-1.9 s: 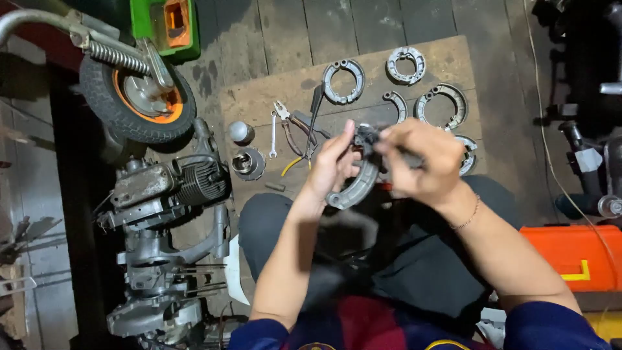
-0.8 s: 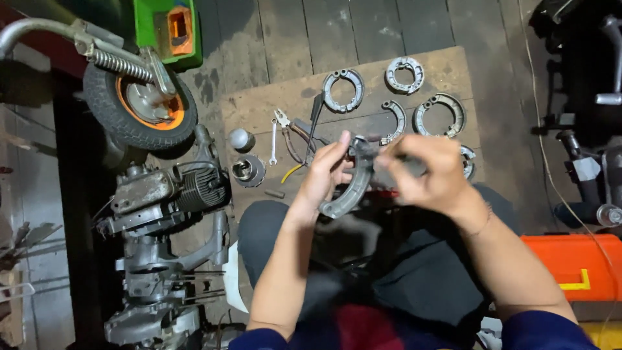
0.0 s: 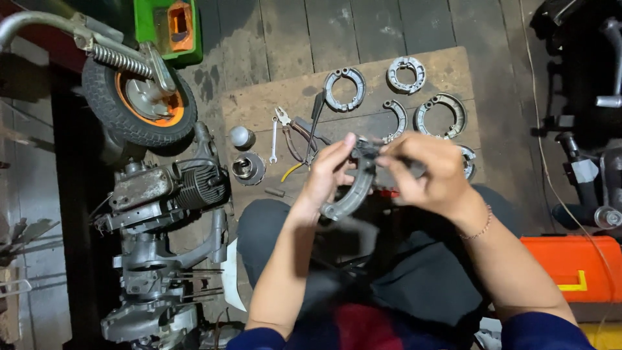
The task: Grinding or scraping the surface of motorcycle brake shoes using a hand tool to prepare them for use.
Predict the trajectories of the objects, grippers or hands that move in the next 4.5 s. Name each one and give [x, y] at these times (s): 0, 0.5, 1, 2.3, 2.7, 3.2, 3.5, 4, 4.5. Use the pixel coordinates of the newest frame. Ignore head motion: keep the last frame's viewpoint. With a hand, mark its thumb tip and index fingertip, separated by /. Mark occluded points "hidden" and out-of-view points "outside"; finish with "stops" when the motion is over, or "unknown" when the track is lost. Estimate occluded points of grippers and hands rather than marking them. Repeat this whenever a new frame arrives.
curved grey brake shoe: [360, 189] [357, 188] [363, 188] [360, 170] [368, 188] [367, 188] [366, 189] [365, 189] [368, 184]
small dark-handled wire brush: [398, 159] [399, 162] [407, 150] [460, 115] [393, 162] [399, 159] [396, 162] [397, 164] [407, 151]
left hand: [357, 130]/[375, 141] [356, 132]/[374, 136] [363, 135]/[379, 137] [317, 123]/[374, 120] [341, 134]/[366, 135] [339, 130]/[352, 160] [343, 129]/[375, 128] [349, 120]/[376, 145] [362, 126]/[378, 136]
right hand: [385, 152]/[389, 161] [381, 154]/[387, 163] [389, 146]/[397, 154] [469, 102]/[460, 107] [377, 156]/[382, 149] [391, 152]/[394, 148] [384, 157]/[387, 152] [382, 156]/[384, 158] [393, 143]/[397, 148]

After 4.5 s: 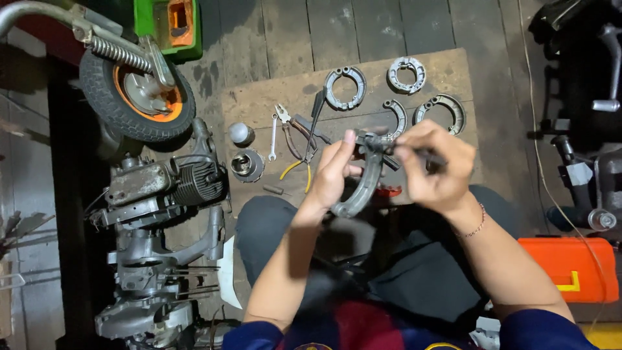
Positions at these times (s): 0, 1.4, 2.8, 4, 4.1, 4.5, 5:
curved grey brake shoe: [368, 183] [357, 150] [356, 156] [345, 176] [346, 176] [351, 180] [352, 178]
small dark-handled wire brush: [410, 150] [445, 136] [454, 123] [415, 139] [400, 151] [390, 159] [392, 155]
left hand: [366, 125]/[379, 135] [381, 145]/[366, 127] [385, 145]/[367, 124] [337, 125]/[348, 141] [337, 123]/[348, 141] [346, 125]/[352, 140] [344, 124]/[351, 138]
right hand: [396, 141]/[400, 147] [427, 119]/[431, 129] [450, 108]/[448, 113] [412, 129]/[406, 132] [394, 142]/[396, 144] [380, 151]/[380, 147] [386, 140]/[389, 157]

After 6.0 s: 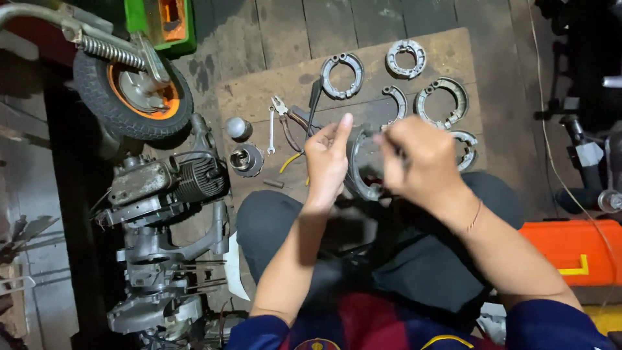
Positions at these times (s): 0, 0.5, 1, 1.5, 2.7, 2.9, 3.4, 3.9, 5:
curved grey brake shoe: [355, 171] [353, 171] [348, 174] [340, 170] [343, 166] [341, 166] [344, 166] [344, 167] [337, 174]
small dark-handled wire brush: [395, 148] [400, 129] [460, 99] [439, 117] [379, 151] [378, 153] [387, 145] [392, 149] [439, 118]
left hand: [348, 117]/[353, 129] [351, 116]/[354, 129] [345, 118]/[351, 133] [333, 112]/[332, 140] [325, 112]/[335, 124] [325, 113]/[334, 124] [331, 114]/[340, 128] [335, 116]/[344, 127] [331, 116]/[339, 136]
right hand: [382, 132]/[386, 145] [385, 127]/[393, 141] [454, 86]/[454, 101] [419, 103]/[421, 113] [370, 146]/[368, 136] [367, 146]/[361, 140] [376, 140]/[374, 135] [378, 142]/[377, 138] [429, 112]/[432, 108]

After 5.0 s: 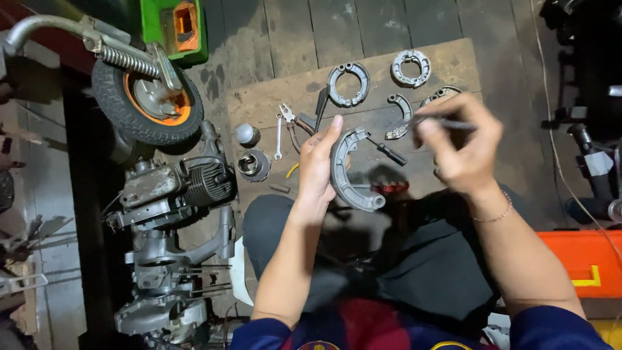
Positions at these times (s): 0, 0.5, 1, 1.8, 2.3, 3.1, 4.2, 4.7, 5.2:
curved grey brake shoe: [340, 177] [346, 175] [344, 174] [340, 174] [331, 168] [350, 156] [305, 154] [307, 145] [352, 171]
small dark-handled wire brush: [439, 122] [390, 156] [415, 131] [421, 122] [416, 111] [426, 110] [376, 161] [378, 162] [449, 119]
left hand: [335, 121]/[342, 140] [338, 117]/[342, 140] [336, 118]/[341, 137] [332, 117]/[338, 136] [306, 112]/[317, 135] [362, 135]/[345, 117] [309, 134]/[298, 125] [315, 131]/[310, 116] [336, 127]/[358, 100]
right hand: [429, 117]/[432, 113] [376, 144]/[375, 144] [399, 121]/[400, 117] [399, 117]/[404, 115] [405, 109]/[404, 106] [424, 102]/[421, 101] [369, 159]/[369, 158] [378, 172]/[368, 166] [438, 118]/[447, 110]

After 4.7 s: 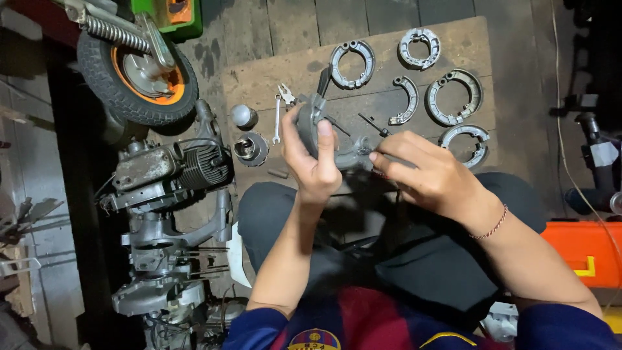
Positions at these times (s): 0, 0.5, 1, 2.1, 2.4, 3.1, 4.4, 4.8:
curved grey brake shoe: [309, 136] [356, 164] [358, 136] [379, 144] [378, 140] [380, 143] stops
small dark-handled wire brush: [385, 157] [464, 111] [437, 135] [459, 140] [463, 125] [458, 139] [480, 104] [461, 113]
left hand: [318, 120]/[313, 104] [341, 117]/[365, 87] [376, 132]/[362, 124] [384, 146]/[371, 128] [382, 146]/[371, 130] [377, 145]/[370, 132] [376, 149]/[373, 134] [376, 142]/[371, 133]
right hand: [385, 167]/[374, 160] [452, 109]/[462, 100] [424, 117]/[427, 116] [442, 112]/[446, 121] [450, 113]/[448, 123] [440, 126]/[438, 134] [451, 103]/[448, 106] [450, 89]/[448, 101]

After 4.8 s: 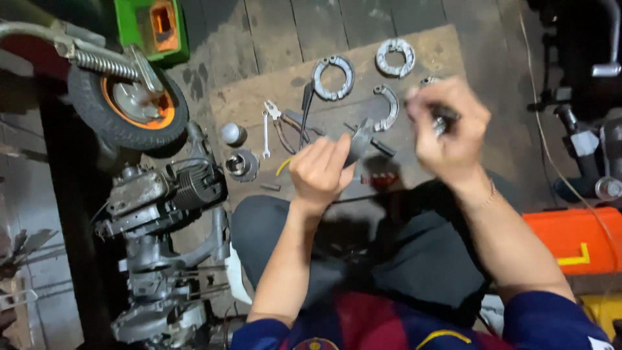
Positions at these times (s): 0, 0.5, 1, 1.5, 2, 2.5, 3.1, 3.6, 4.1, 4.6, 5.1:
curved grey brake shoe: [358, 146] [358, 140] [326, 137] [318, 158] [341, 163] [329, 144] [329, 144] [336, 165] [331, 143] stops
small dark-handled wire brush: [433, 109] [434, 103] [443, 91] [432, 99] [380, 142] [382, 145] [393, 135] [414, 125] [388, 141] [388, 146] [381, 154]
left hand: [355, 142]/[351, 134] [364, 141]/[348, 132] [341, 132]/[329, 126] [293, 117]/[323, 129] [332, 124]/[346, 135] [341, 127]/[346, 138] [344, 128]/[345, 136] [333, 125]/[343, 136] [342, 126]/[342, 134] [344, 129]/[344, 137] [338, 125]/[345, 140]
right hand: [421, 87]/[421, 98] [419, 97]/[417, 99] [431, 88]/[433, 77] [417, 100]/[424, 91] [362, 129]/[370, 128] [364, 131]/[367, 131] [372, 124]/[374, 125] [379, 119]/[389, 121] [366, 127]/[371, 131] [363, 130]/[371, 136] [357, 136]/[362, 140]

